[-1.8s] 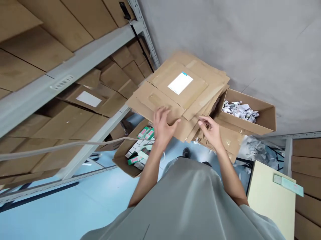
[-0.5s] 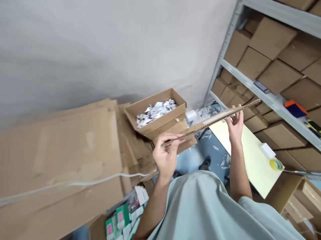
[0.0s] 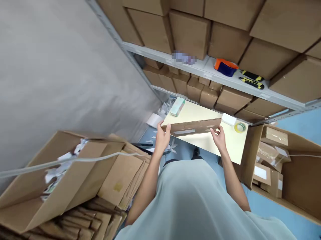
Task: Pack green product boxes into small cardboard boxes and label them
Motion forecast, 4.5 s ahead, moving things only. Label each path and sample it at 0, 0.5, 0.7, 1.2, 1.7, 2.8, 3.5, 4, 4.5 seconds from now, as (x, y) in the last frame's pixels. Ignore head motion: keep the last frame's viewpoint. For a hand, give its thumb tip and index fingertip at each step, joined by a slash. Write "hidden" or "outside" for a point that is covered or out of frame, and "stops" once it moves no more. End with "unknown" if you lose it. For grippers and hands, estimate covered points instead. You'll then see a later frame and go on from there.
small cardboard box with white label: (192, 127) (204, 124) (202, 125) (199, 122) (201, 124) (211, 122) (203, 122) (204, 123) (204, 116)
left hand: (169, 124)/(164, 121) (192, 119)/(186, 111) (191, 121)/(188, 112) (188, 121)/(189, 119) (193, 130)/(193, 123) (200, 123)/(202, 121) (192, 123)/(195, 122) (195, 124)/(197, 122) (216, 74)/(215, 70)
right hand: (210, 129)/(213, 125) (214, 134)/(217, 133) (213, 133)/(217, 132) (210, 133)/(214, 129) (204, 138)/(207, 135) (220, 129)/(221, 128) (212, 130)/(212, 129) (213, 130)/(213, 129) (222, 74)/(226, 71)

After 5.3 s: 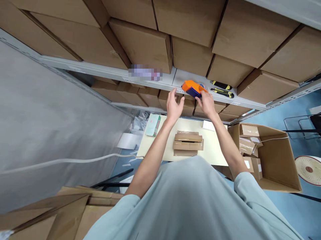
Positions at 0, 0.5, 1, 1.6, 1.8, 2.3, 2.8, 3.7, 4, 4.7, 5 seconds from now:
orange and blue tape dispenser: (194, 89) (194, 132) (193, 141) (190, 148) (188, 151) (188, 150) (192, 147) (192, 143) stops
left hand: (184, 97)/(177, 88) (181, 133)/(182, 127) (181, 138)/(182, 136) (180, 145)/(181, 146) (178, 147)/(178, 143) (178, 147)/(176, 148) (171, 143)/(170, 144) (178, 142)/(176, 144) (175, 143)/(174, 142) (185, 154)/(181, 134) (185, 150)/(184, 134)
right hand: (194, 96)/(196, 95) (195, 140)/(197, 138) (196, 149)/(197, 148) (190, 156)/(193, 149) (188, 159)/(192, 151) (187, 155)/(193, 152) (188, 152)/(197, 150) (186, 147)/(193, 145) stops

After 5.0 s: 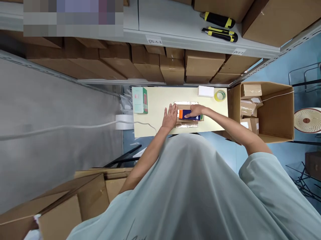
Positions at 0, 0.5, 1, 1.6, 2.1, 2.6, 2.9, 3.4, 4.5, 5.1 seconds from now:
small cardboard box with white label: (187, 115) (188, 113) (188, 112) (193, 111) (187, 112) (187, 112) (187, 112) (188, 111) (183, 113) (182, 113)
orange and blue tape dispenser: (190, 115) (221, 112) (213, 112) (213, 110) (201, 70) (172, 13) (174, 16) stops
left hand: (182, 121)/(177, 104) (184, 120)/(175, 105) (186, 119)/(174, 105) (194, 119)/(181, 101) (202, 84)/(178, 48) (175, 18)/outside (170, 69)/(156, 52) (191, 124)/(191, 115) (171, 110)/(168, 109) (171, 109)/(167, 107)
right hand: (184, 118)/(191, 115) (214, 117)/(223, 117) (209, 117)/(213, 114) (212, 113)/(214, 112) (198, 78)/(205, 70) (170, 15)/(177, 11) (187, 59)/(188, 45) (195, 121)/(194, 114) (197, 109)/(196, 109) (195, 109)/(195, 111)

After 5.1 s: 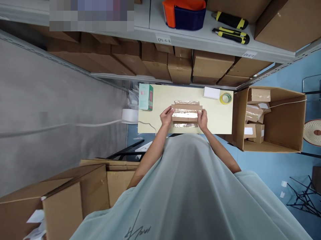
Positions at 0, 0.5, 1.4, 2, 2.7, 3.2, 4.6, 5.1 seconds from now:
small cardboard box with white label: (186, 113) (189, 97) (187, 111) (184, 111) (181, 113) (178, 117) outside (97, 234)
left hand: (175, 109)/(172, 107) (169, 109)/(168, 106) (164, 112)/(162, 108) (170, 116)/(168, 109) (171, 121)/(168, 112) (169, 124)/(164, 111) (125, 231)/outside (130, 218)/(101, 237)
right hand: (199, 111)/(199, 113) (202, 113)/(203, 113) (209, 114)/(208, 114) (200, 118)/(201, 114) (191, 117)/(194, 113) unknown

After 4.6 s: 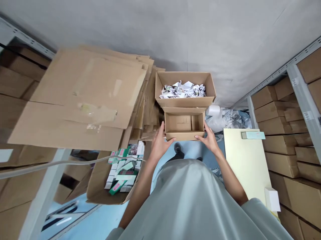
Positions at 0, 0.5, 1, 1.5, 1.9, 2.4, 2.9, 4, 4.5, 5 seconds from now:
small cardboard box with white label: (185, 124) (179, 120) (179, 115) (179, 115) (179, 115) (179, 115) (179, 115) (178, 119) (183, 125) (227, 151)
crumpled white paper bunch: hidden hidden hidden hidden (170, 99) (181, 123) (182, 127) (240, 161) stops
crumpled white paper wad: hidden hidden hidden (174, 98) (189, 93) (193, 123) (189, 120) (266, 180) stops
left hand: (175, 138)/(163, 121) (173, 135)/(167, 118) (170, 106)/(166, 97) unknown
right hand: (196, 135)/(202, 120) (190, 129)/(196, 120) (180, 96)/(177, 92) (173, 97)/(171, 96) (182, 87)/(183, 90) (190, 116)/(192, 118) (185, 121)/(182, 111) (195, 120)/(196, 116) (202, 131)/(203, 124) (237, 167)/(239, 162)

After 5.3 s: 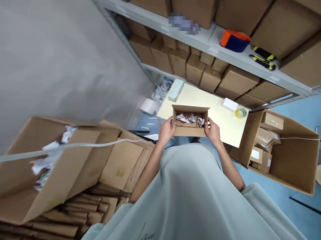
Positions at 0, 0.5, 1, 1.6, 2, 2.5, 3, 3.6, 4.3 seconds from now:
small cardboard box with white label: (190, 121) (200, 114) (199, 115) (200, 113) (199, 113) (198, 111) stops
green product box: (176, 90) (176, 90) (176, 90) (176, 90) (176, 90) (176, 90) (176, 90) (175, 88) (191, 83)
left hand: (174, 123)/(173, 116) (186, 113)/(187, 109) (186, 112)/(185, 108) (187, 110)/(188, 106) (185, 113)/(188, 107) (184, 110)/(187, 103) (174, 98)/(172, 93) (175, 98)/(170, 92) (179, 91)/(185, 80)
right hand: (206, 123)/(206, 117) (212, 120)/(212, 117) (212, 119)/(213, 117) (212, 117)/(214, 117) (213, 119)/(213, 117) (212, 115)/(212, 113) (209, 100)/(210, 99) (183, 86)/(183, 85) (203, 93)/(207, 79)

